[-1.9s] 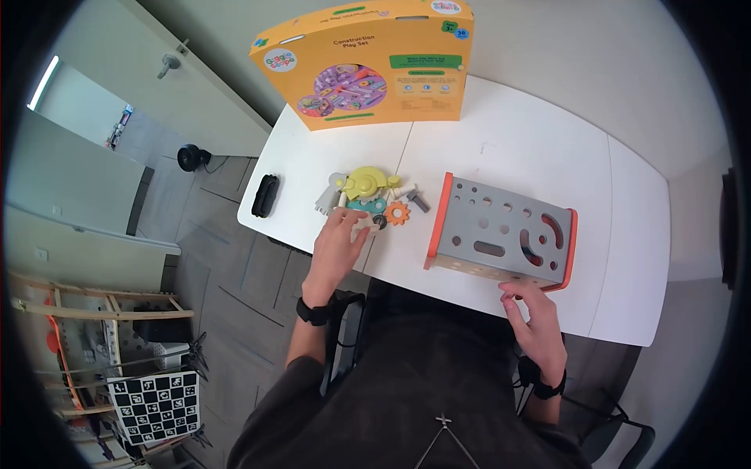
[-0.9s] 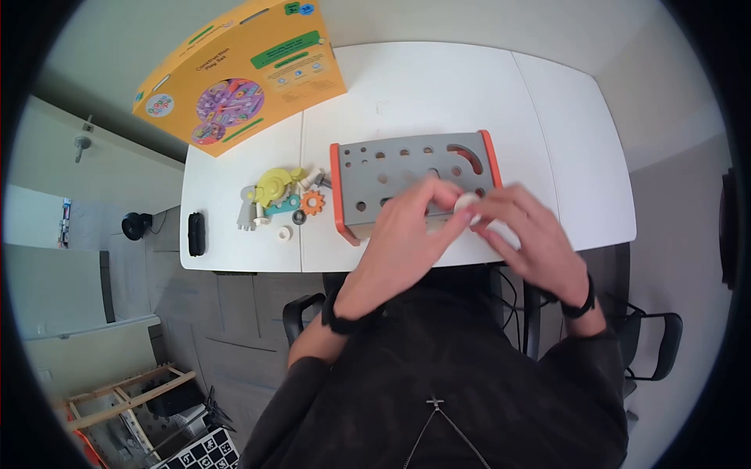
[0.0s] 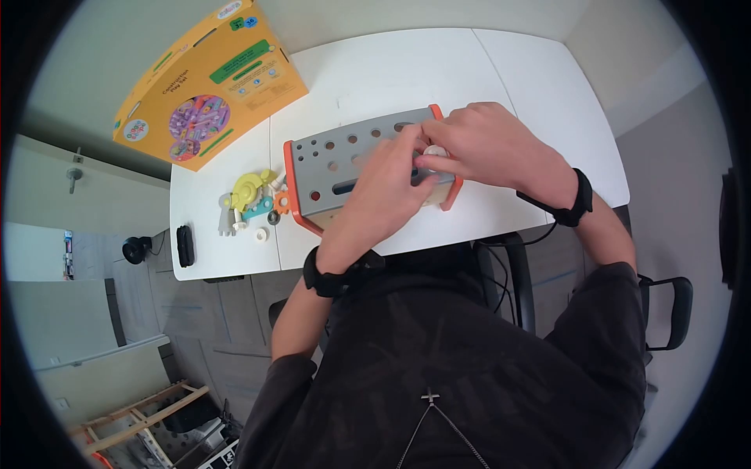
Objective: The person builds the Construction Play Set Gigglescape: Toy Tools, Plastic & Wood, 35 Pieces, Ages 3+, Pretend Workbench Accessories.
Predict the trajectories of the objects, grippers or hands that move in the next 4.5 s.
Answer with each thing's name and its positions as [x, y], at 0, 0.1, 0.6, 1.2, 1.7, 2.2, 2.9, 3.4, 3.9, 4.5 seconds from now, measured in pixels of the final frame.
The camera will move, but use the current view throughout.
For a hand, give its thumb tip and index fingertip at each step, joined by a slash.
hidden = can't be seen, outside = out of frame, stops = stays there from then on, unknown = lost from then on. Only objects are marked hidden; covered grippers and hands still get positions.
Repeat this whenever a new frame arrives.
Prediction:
white toy bolt: [435, 154] [436, 153] [438, 159] [437, 157] [439, 161] [441, 165] [440, 162] [442, 164] [442, 172] [442, 172]
left hand: [434, 172]/[429, 131] [437, 171]/[431, 128] [439, 172]/[428, 108] [441, 173]/[434, 126] [435, 174]/[428, 153] stops
right hand: [427, 153]/[436, 139] [434, 154]/[442, 136] [440, 164]/[440, 152] [439, 167]/[450, 147] [443, 167]/[453, 151] [442, 162]/[446, 149] [429, 168]/[429, 148] [436, 168]/[431, 160] [444, 173]/[458, 161] [432, 164]/[448, 153]

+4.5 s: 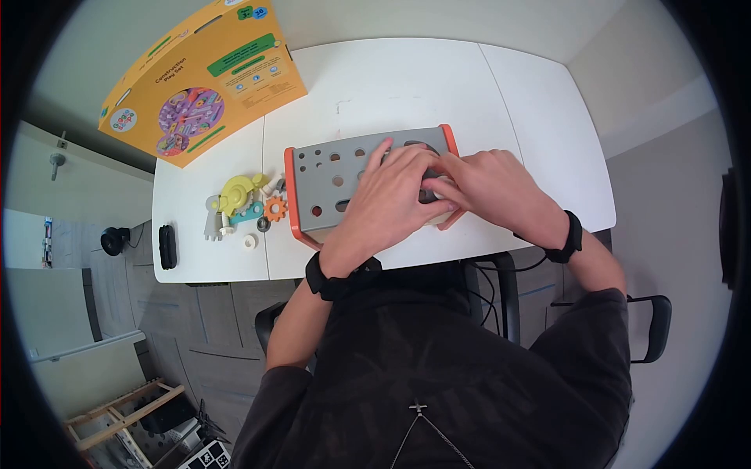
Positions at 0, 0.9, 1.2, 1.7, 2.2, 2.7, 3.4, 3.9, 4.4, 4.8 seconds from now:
wooden toy toolbox with gray panel and orange ends: [367, 178] [367, 178] [368, 179] [368, 179] [367, 179] [366, 171] [366, 162] [366, 158] [372, 160] [372, 160]
white toy bolt: [442, 190] [441, 187] [443, 186] [442, 188] [440, 190] [441, 176] [434, 165] stops
left hand: [449, 205]/[435, 173] [436, 199]/[439, 151] [436, 199]/[442, 144] [426, 197]/[439, 158] [423, 199]/[436, 154] [444, 199]/[444, 131] [446, 187]/[444, 125] [443, 176]/[437, 121] [273, 186]/[269, 180] [282, 186]/[276, 184]
right hand: [441, 187]/[456, 177] [448, 187]/[455, 174] [439, 193]/[447, 178] [439, 195]/[449, 182] [446, 201]/[445, 181] [447, 188]/[466, 175] [425, 164]/[446, 153] [450, 170]/[464, 163] [422, 142]/[456, 166] [434, 153]/[455, 163]

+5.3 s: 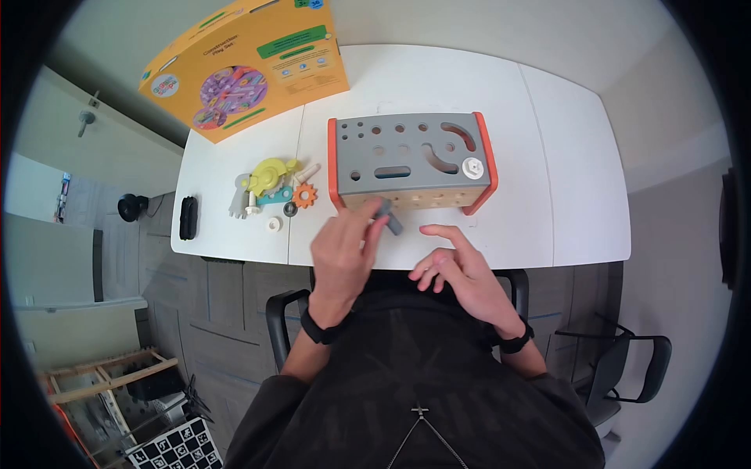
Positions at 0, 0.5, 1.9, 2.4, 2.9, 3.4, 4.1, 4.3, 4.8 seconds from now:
wooden toy toolbox with gray panel and orange ends: [410, 159] [410, 159] [410, 156] [415, 188] [407, 228] [398, 239] stops
white toy bolt: [472, 168] [472, 168] hidden hidden [434, 259] [425, 279] stops
gray toy bolt: [388, 216] [440, 211] [437, 191] [479, 196] [437, 235] [426, 254] stops
dark gray toy nut: [290, 209] [290, 209] [290, 209] [290, 209] [290, 209] [290, 209] [290, 209] [290, 208] [351, 229]
left hand: [381, 219]/[376, 200] [428, 241]/[442, 217] [411, 256]/[420, 247] [374, 222]/[372, 188] [374, 248]/[370, 215] [368, 262]/[363, 231] [292, 213]/[282, 204] [293, 214]/[283, 205] [398, 260]/[402, 246]
right hand: [437, 252]/[420, 233] [447, 228]/[435, 205] [437, 203]/[454, 173] [484, 187]/[453, 190] [462, 229]/[456, 223] [432, 271]/[438, 246] stops

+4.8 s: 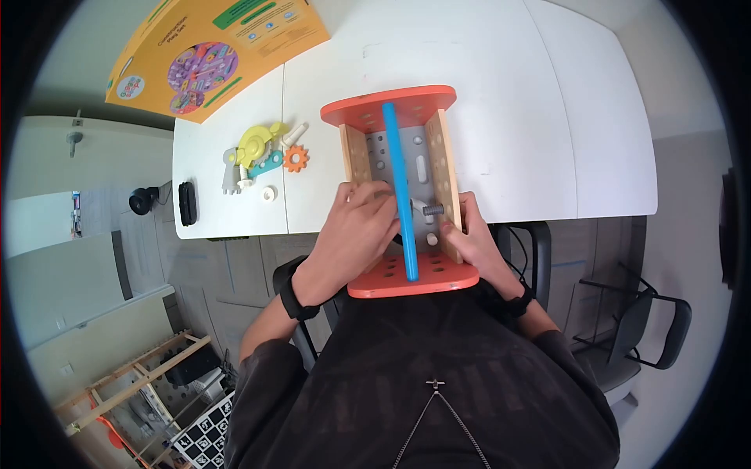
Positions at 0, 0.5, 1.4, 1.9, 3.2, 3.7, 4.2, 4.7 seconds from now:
dark gray toy nut: [344, 190] [428, 211] [436, 211] stops
left hand: [398, 221]/[401, 206] [418, 222]/[414, 204] [418, 220]/[412, 202] [419, 217]/[413, 206] [419, 216]/[414, 202] [421, 219]/[415, 203] [426, 216]/[419, 203] [427, 216]/[421, 202]

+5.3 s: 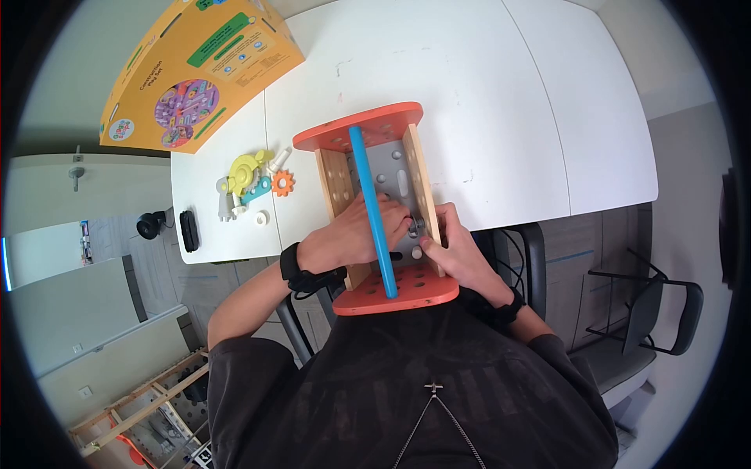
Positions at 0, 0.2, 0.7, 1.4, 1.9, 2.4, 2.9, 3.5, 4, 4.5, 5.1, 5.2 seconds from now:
white toy bolt: [417, 252] [416, 252] [416, 252] [416, 253] [416, 253] [417, 253] [416, 253] [416, 252] [416, 252] [415, 252] [405, 262] [404, 263]
left hand: [405, 231]/[401, 219] [410, 229]/[403, 219] [409, 230]/[404, 215] [409, 223]/[402, 221] [412, 226]/[405, 218] [414, 230]/[405, 216] [416, 224]/[411, 213] [418, 229]/[410, 214] [419, 227]/[411, 222] [415, 234]/[410, 221] [377, 240]/[391, 217] [382, 235]/[393, 220]

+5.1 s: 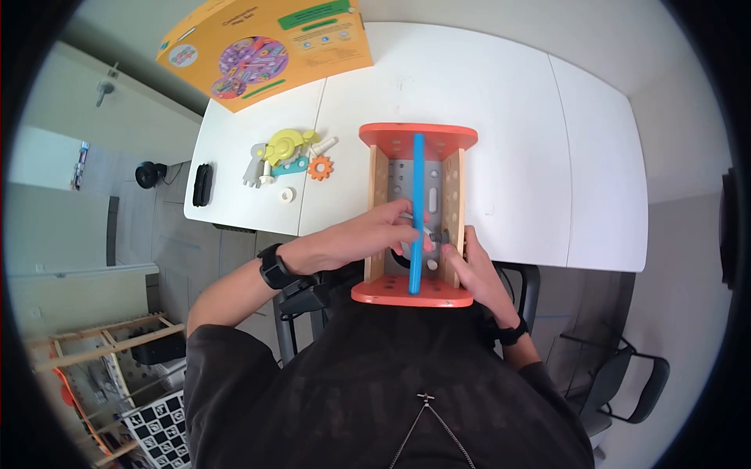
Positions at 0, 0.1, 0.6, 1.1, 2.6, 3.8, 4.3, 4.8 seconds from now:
wooden toy toolbox with gray panel and orange ends: [415, 212] [417, 210] [421, 151] [421, 133] stops
white toy bolt: [432, 265] [431, 266] [467, 203] [504, 130] [484, 141] stops
gray toy bolt: [437, 237] [444, 227] [492, 157] [464, 160] [445, 170] stops
orange toy gear: [320, 168] [320, 168] [320, 168] [320, 168] [338, 174] hidden [382, 203] [389, 199]
white toy bolt: [323, 145] [323, 145] [323, 145] [323, 145] [323, 145] [350, 204] [364, 207] [381, 211]
left hand: [419, 236]/[430, 222] [427, 232]/[433, 225] [397, 211]/[411, 182] [418, 207]/[430, 190] [334, 167]/[325, 147] [350, 218]/[344, 205] [365, 222]/[358, 200] [388, 226]/[369, 191]
right hand: [446, 245]/[451, 233] [447, 248]/[451, 229] [462, 200]/[494, 134] [469, 186]/[444, 158] [456, 214]/[455, 176] [364, 213]/[343, 211] [389, 204]/[375, 203] [401, 211]/[393, 188]

